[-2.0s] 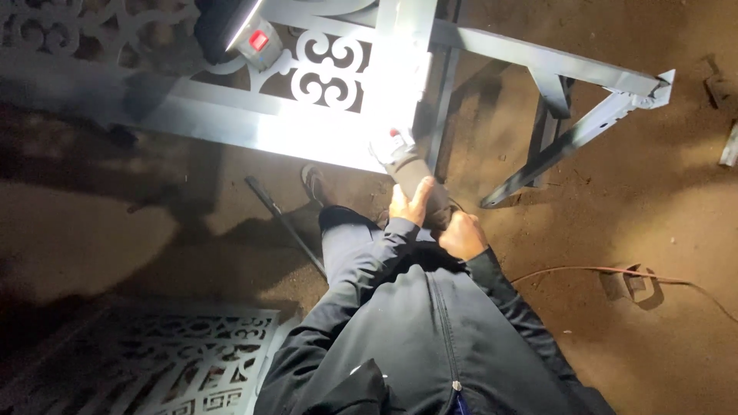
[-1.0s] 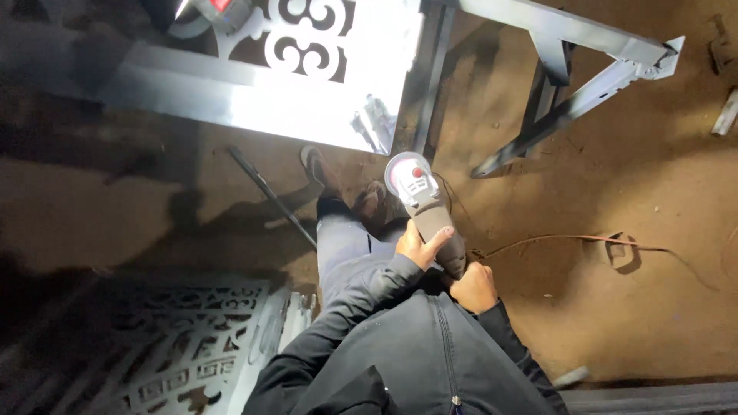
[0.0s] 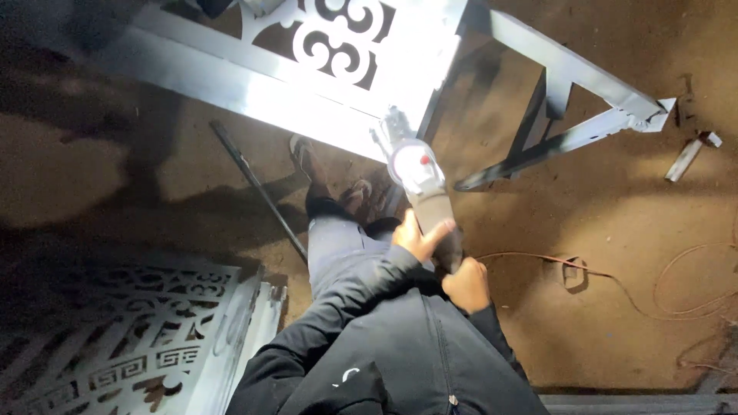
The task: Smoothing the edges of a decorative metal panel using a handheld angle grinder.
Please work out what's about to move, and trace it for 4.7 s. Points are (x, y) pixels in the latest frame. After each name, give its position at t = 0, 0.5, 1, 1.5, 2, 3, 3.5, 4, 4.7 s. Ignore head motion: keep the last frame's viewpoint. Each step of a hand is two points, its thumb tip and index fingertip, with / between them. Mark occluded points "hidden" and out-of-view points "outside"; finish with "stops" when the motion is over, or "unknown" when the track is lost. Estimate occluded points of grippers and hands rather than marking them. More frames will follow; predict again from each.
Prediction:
angle grinder: (428, 202) (425, 202) (430, 209) (412, 174) (430, 202) (429, 200) (422, 186) (430, 198) (426, 172)
left hand: (451, 222)/(421, 223) (451, 222)/(422, 222) (454, 229)/(426, 230) (436, 196)/(409, 198) (453, 221)/(426, 223) (448, 219)/(421, 220) (440, 202)/(413, 205) (450, 211)/(421, 213) (448, 189)/(419, 192)
right hand: (448, 276)/(456, 272) (445, 271)/(453, 270) (452, 285)/(460, 282) (433, 249)/(441, 247) (449, 274)/(458, 274) (447, 278)/(454, 277) (440, 264)/(450, 262) (449, 277)/(459, 274) (447, 253)/(456, 251)

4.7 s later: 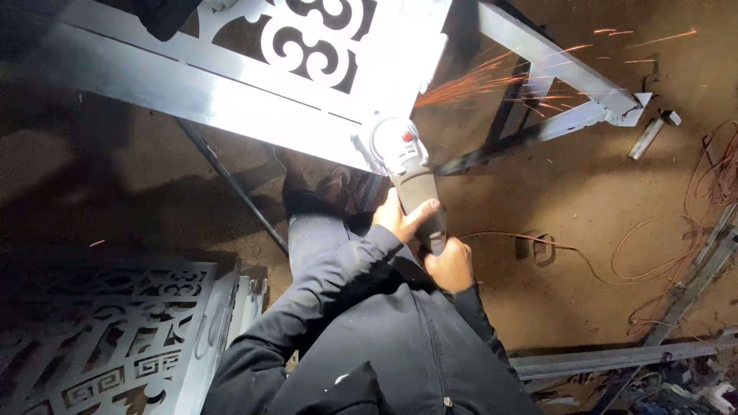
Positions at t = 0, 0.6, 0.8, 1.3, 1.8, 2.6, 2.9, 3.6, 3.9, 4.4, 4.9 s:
angle grinder: (413, 180) (408, 172) (426, 196) (411, 182) (412, 182) (422, 188) (409, 173) (407, 174) (434, 205) (427, 204) (422, 171)
left hand: (439, 206)/(407, 204) (435, 197)/(404, 195) (447, 219)/(416, 217) (434, 206)/(403, 203) (434, 206)/(403, 203) (441, 212)/(411, 208) (431, 196)/(401, 192) (430, 201)/(398, 195) (452, 229)/(420, 222) (451, 227)/(419, 222) (444, 196)/(412, 194)
right hand: (433, 258)/(441, 256) (429, 251)/(436, 246) (440, 277)/(449, 273) (425, 257)/(435, 252) (429, 258)/(437, 256) (435, 268)/(445, 265) (429, 251)/(436, 247) (427, 255)/(433, 251) (441, 284)/(450, 284) (441, 281)/(450, 281) (444, 265)/(443, 265)

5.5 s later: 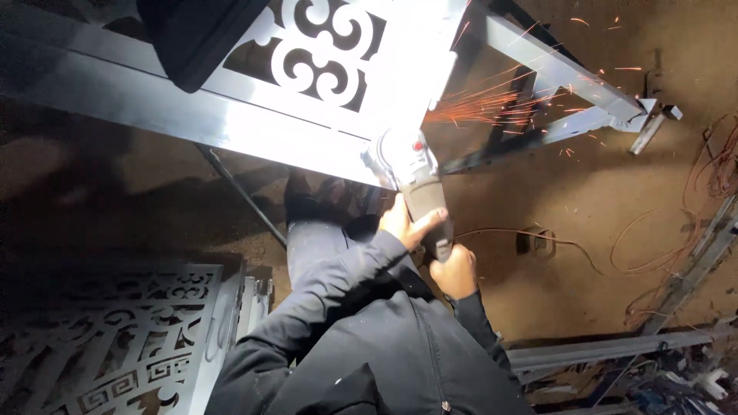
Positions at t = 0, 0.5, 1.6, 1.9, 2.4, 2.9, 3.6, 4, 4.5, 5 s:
angle grinder: (422, 189) (431, 217) (427, 201) (421, 205) (427, 185) (419, 185) (423, 184) (419, 184) stops
left hand: (447, 213)/(413, 207) (453, 240)/(422, 234) (455, 228)/(426, 218) (449, 229)/(421, 219) (454, 222)/(425, 213) (445, 216)/(418, 210) (445, 213)/(420, 209) (440, 211)/(415, 208) stops
right hand: (440, 263)/(446, 259) (447, 293)/(456, 288) (444, 263)/(456, 267) (436, 262)/(449, 265) (430, 242)/(441, 241) (422, 241)/(437, 241) (427, 240)/(436, 239) (428, 246)/(437, 246) (425, 242)/(434, 243) (430, 241)/(435, 240)

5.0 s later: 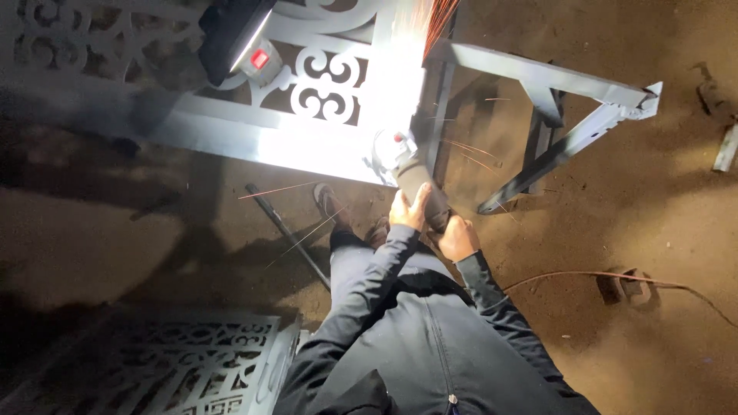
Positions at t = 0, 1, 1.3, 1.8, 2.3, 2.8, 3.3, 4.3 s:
angle grinder: (409, 172) (418, 174) (415, 178) (418, 193) (426, 192) (447, 219) (372, 238) (347, 214)
left hand: (429, 183)/(416, 194) (433, 190)/(420, 199) (431, 195)/(419, 202) (437, 205)/(425, 211) (446, 207)/(433, 212) (475, 241)/(456, 232) (387, 255)/(377, 240) (356, 235)/(350, 214)
right hand: (436, 225)/(444, 226) (447, 237)/(451, 236) (449, 242)/(452, 238) (441, 249)/(458, 246) (450, 253)/(462, 253) (445, 285)/(462, 279) (331, 284)/(351, 290) (305, 248)/(316, 256)

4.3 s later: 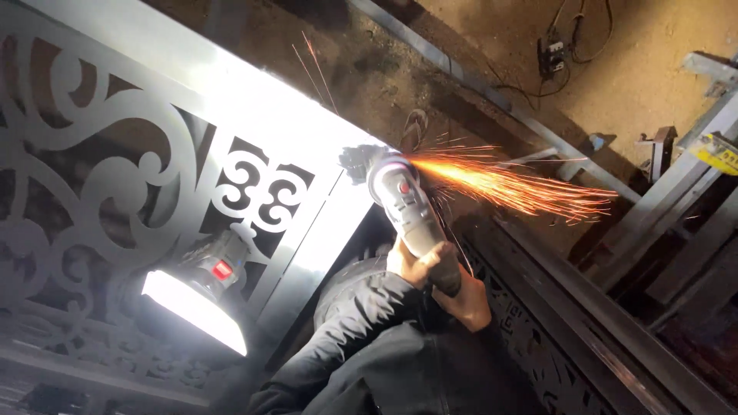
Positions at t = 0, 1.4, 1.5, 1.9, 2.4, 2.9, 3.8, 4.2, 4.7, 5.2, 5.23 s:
angle grinder: (416, 225) (453, 217) (458, 219) (442, 209) (442, 208) (437, 208) (413, 208) (410, 208) (403, 210) (407, 221) (414, 221)
left hand: (448, 245)/(418, 225) (474, 247)/(445, 228) (484, 249)/(455, 229) (462, 238)/(441, 225) (458, 239)/(443, 228) (459, 235)/(444, 226) (435, 233)/(419, 224) (431, 235)/(411, 223) (423, 235)/(402, 226) (426, 242)/(404, 232) (432, 242)/(409, 232)
right hand: (432, 285)/(444, 272) (451, 283)/(467, 275) (455, 286)/(475, 279) (458, 281)/(476, 272) (465, 279)/(480, 270) (465, 281)/(482, 269) (450, 274)/(465, 260) (443, 270)/(458, 258) (434, 270)/(453, 245) (438, 275)/(460, 250) (443, 275)/(467, 251)

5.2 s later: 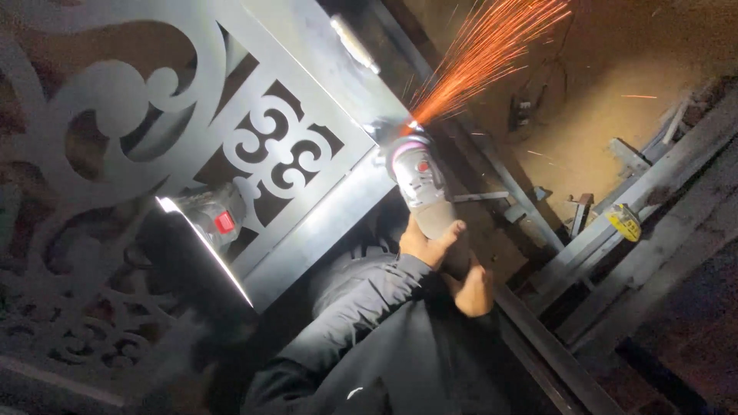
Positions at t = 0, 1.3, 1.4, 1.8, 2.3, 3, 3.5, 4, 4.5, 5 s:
angle grinder: (431, 209) (412, 210) (408, 213) (408, 214) (412, 215) (422, 216) (441, 214) (420, 221) (437, 213) (438, 208)
left hand: (466, 223)/(430, 216) (457, 230)/(424, 220) (454, 229)/(421, 221) (451, 234)/(421, 223) (453, 232)/(421, 222) (455, 234)/(422, 221) (473, 237)/(439, 223) (452, 240)/(418, 224) (470, 237)/(432, 225) (473, 231)/(437, 217)
right hand: (443, 269)/(467, 249) (422, 278)/(443, 258) (423, 278)/(442, 260) (419, 279)/(438, 263) (423, 279)/(442, 262) (427, 279)/(446, 263) (435, 279)/(454, 266) (423, 285)/(438, 269) (430, 278)/(445, 271) (433, 275)/(449, 261)

